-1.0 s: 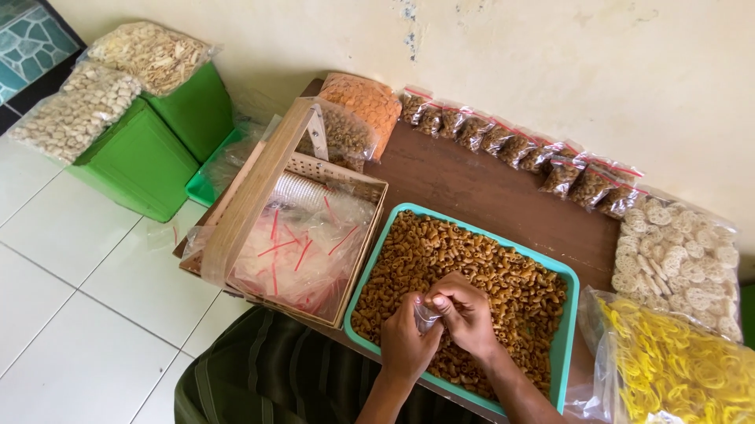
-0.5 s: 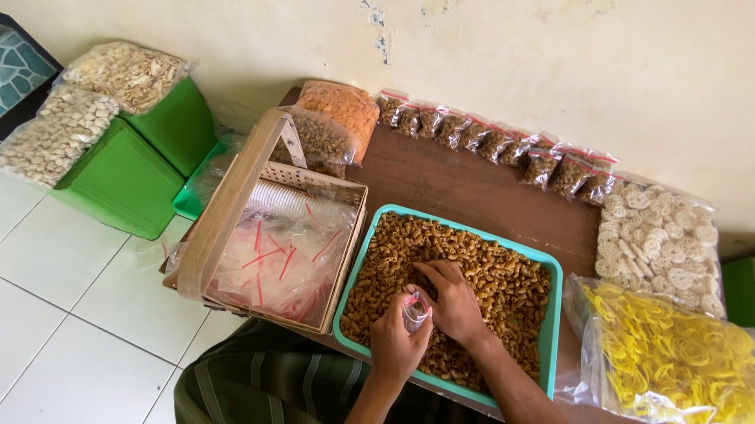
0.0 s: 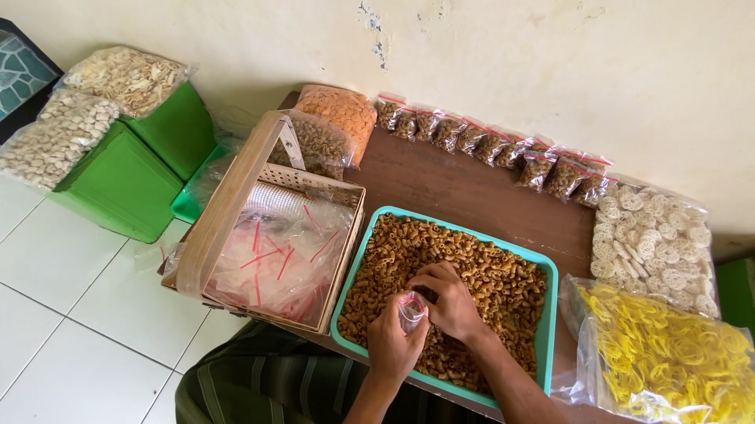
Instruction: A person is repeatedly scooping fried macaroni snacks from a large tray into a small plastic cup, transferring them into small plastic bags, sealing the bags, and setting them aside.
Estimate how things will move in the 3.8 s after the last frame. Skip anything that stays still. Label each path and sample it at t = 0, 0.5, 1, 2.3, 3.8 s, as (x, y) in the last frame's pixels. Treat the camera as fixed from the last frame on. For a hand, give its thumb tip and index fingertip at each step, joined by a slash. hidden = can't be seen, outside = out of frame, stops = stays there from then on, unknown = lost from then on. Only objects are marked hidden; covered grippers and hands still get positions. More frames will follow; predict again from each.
right hand: (407, 297)/(411, 284) (429, 293)/(415, 277) (422, 282)/(415, 270) (413, 282)/(426, 257) (412, 282)/(420, 264)

